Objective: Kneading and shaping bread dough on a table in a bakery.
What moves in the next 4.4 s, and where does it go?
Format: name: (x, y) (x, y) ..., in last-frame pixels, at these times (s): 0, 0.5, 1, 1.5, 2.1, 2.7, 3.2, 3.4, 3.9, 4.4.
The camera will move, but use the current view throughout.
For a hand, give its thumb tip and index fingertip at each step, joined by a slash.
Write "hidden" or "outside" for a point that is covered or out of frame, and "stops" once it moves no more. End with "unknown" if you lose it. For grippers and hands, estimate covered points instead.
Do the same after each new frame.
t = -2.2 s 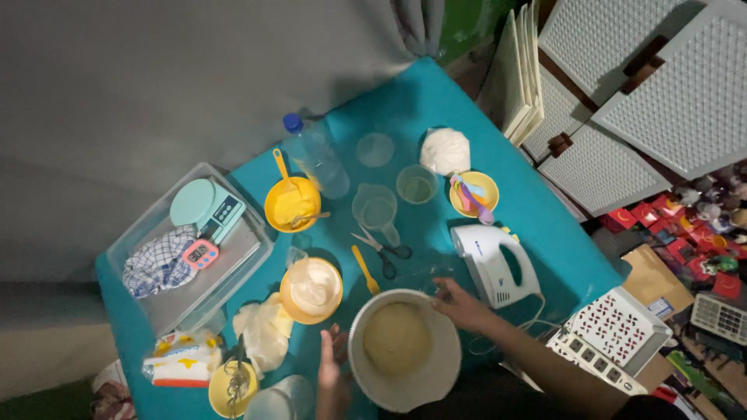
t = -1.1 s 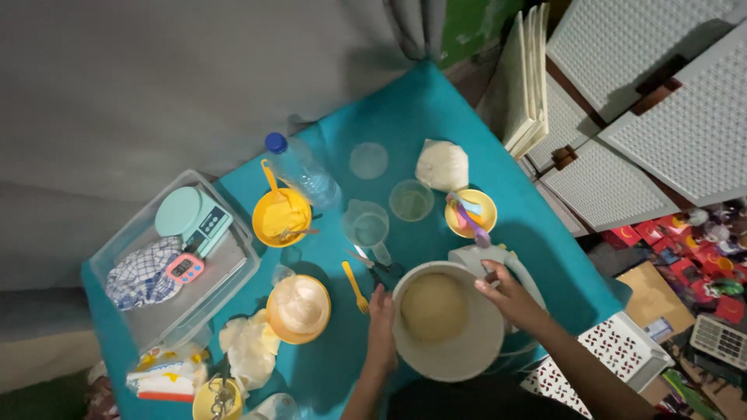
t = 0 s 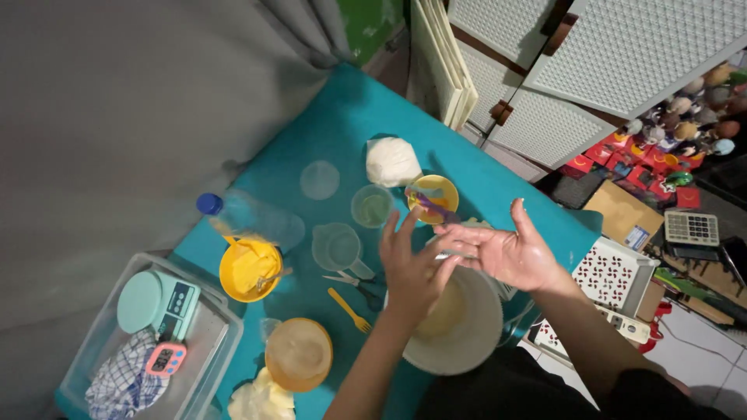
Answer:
left hand: (455, 259)/(451, 233) (447, 222)/(444, 206) (454, 204)/(459, 198) (512, 224)/(509, 209) (533, 212)/(531, 205) (525, 212)/(528, 199) (479, 301)/(461, 288) (472, 298)/(455, 283) (517, 255)/(501, 237) (503, 237)/(501, 230)
right hand: (522, 197)/(443, 229) (541, 175)/(459, 204) (573, 170)/(482, 183) (570, 152)/(487, 165) (549, 180)/(468, 196) (525, 209)/(474, 194) (604, 168)/(512, 157) (618, 159)/(513, 153) (532, 215)/(522, 147) (498, 244)/(500, 166)

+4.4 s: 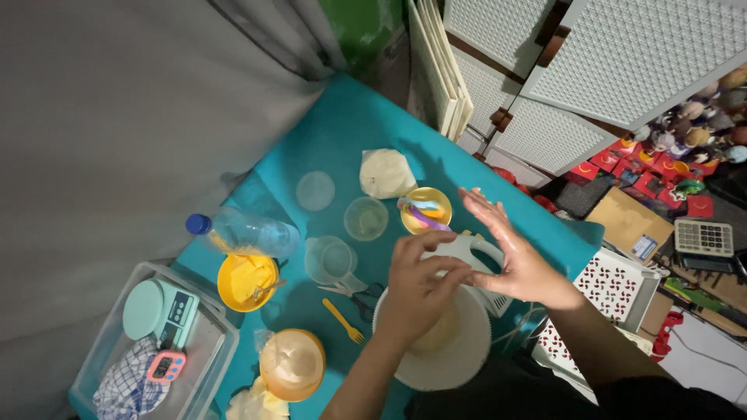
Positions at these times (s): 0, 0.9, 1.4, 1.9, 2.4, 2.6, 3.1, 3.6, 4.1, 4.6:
pale yellow dough ball: (435, 333) (435, 333) (435, 333) (405, 320) (423, 310) (425, 307) (428, 303) (419, 302) (411, 306) (410, 324)
left hand: (466, 277)/(465, 269) (429, 323)/(416, 303) (437, 330)/(430, 306) (437, 341)/(426, 301) (433, 333)/(421, 295) (421, 326)/(412, 299) (448, 337)/(434, 314) (428, 320)/(408, 301) (426, 333)/(412, 311) (405, 391)/(397, 363)
right hand: (465, 280)/(466, 202) (449, 285)/(435, 226) (449, 284)/(428, 233) (458, 284)/(440, 237) (461, 271)/(442, 232) (458, 257)/(442, 219) (450, 262)/(430, 228) (444, 317)/(432, 311) (423, 335)/(413, 321) (436, 340)/(424, 323)

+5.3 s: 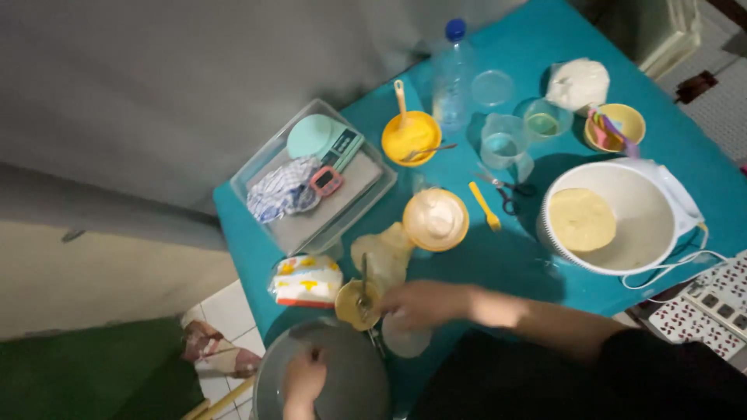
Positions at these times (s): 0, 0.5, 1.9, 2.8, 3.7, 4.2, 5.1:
left hand: (323, 347)/(322, 341) (323, 363)/(321, 362) (334, 350)/(311, 350) (311, 351)/(328, 345) (289, 390)/(308, 383) (314, 375)/(328, 371) (324, 360)/(322, 364)
right hand: (392, 329)/(376, 315) (341, 375)/(338, 371) (314, 365)/(315, 351) (318, 359)/(332, 364) (302, 362)/(311, 374) (299, 370)/(302, 369) (295, 400)/(292, 386)

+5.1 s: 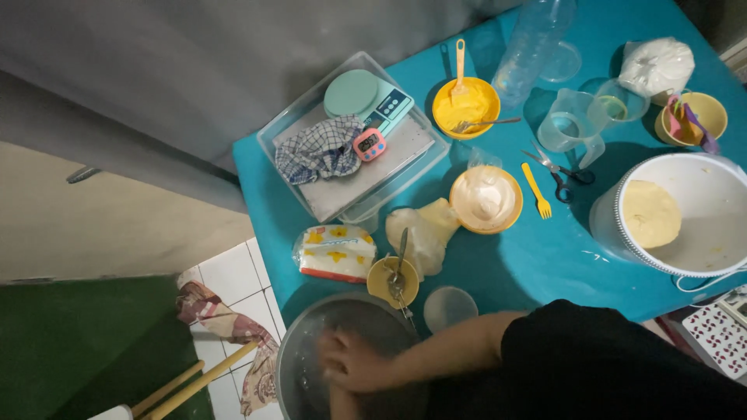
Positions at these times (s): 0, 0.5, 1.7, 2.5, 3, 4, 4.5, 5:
left hand: (347, 332)/(343, 335) (369, 353)/(361, 347) (328, 338)/(335, 323) (308, 346)/(329, 331) (336, 368)/(328, 364) (325, 366)/(320, 356) (341, 359)/(315, 351) (341, 341)/(311, 335)
right hand: (330, 371)/(325, 356) (335, 338)/(338, 329) (322, 318)/(325, 330) (307, 349)/(313, 334) (336, 371)/(339, 371) (334, 372)/(332, 366) (337, 377)/(332, 372) (310, 290)/(308, 285)

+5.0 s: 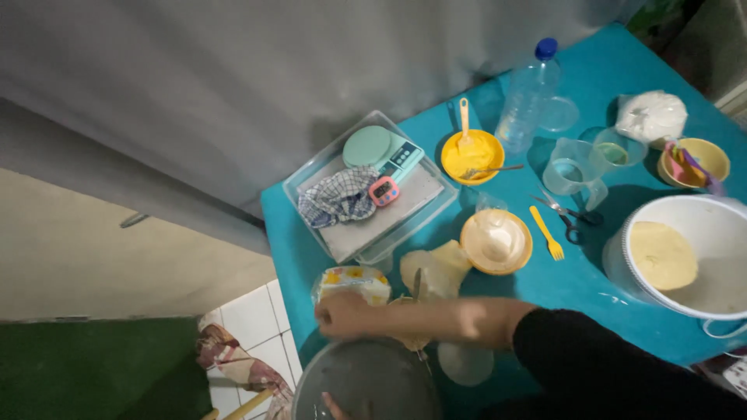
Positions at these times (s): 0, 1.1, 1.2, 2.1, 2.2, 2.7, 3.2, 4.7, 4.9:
blue and white checkered towel: (337, 197) (676, 194) outside outside outside outside outside (502, 332) (578, 339)
left hand: (355, 380)/(325, 372) (624, 175)/(598, 147) (745, 190)/(704, 156) outside outside outside outside (478, 299)/(516, 281) (478, 302)/(522, 286)
right hand: (326, 324)/(324, 318) (623, 163)/(598, 154) (725, 148)/(736, 132) outside outside outside outside (608, 377)/(571, 334) (637, 329)/(608, 290)

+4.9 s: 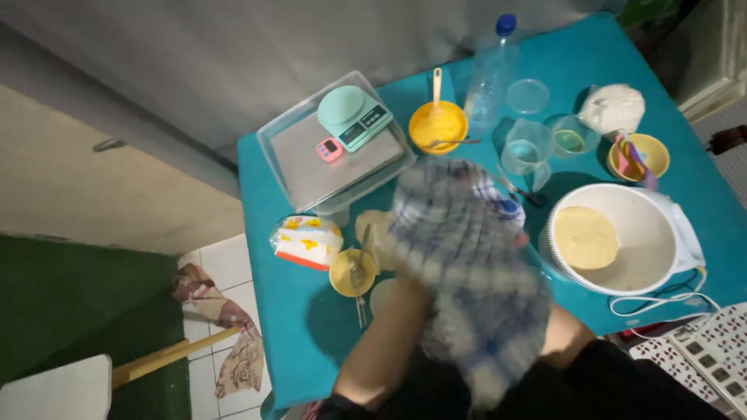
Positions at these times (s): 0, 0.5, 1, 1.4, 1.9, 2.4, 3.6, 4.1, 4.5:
blue and white checkered towel: (465, 262) (412, 200) (438, 282) (363, 270) (385, 265) (350, 236) (411, 172) (349, 136) (357, 150)
pink digital kitchen timer: (329, 149) (329, 149) (329, 149) (329, 149) (329, 149) (329, 149) (330, 156) (330, 167) (370, 168)
left hand: (399, 239)/(442, 229) (388, 242)/(414, 227) (365, 241)/(383, 219) (367, 222)/(367, 204) (405, 283)/(405, 249) (323, 205)/(327, 201) (332, 165)/(320, 137) (340, 167)/(309, 148) (386, 168)/(352, 162)
right hand: (481, 233)/(464, 200) (400, 232)/(405, 219) (409, 184)/(423, 170) (364, 273)/(367, 231) (373, 251)/(368, 235) (391, 285)/(404, 220) (414, 184)/(413, 175) (359, 162)/(368, 123) (416, 209)/(415, 192)

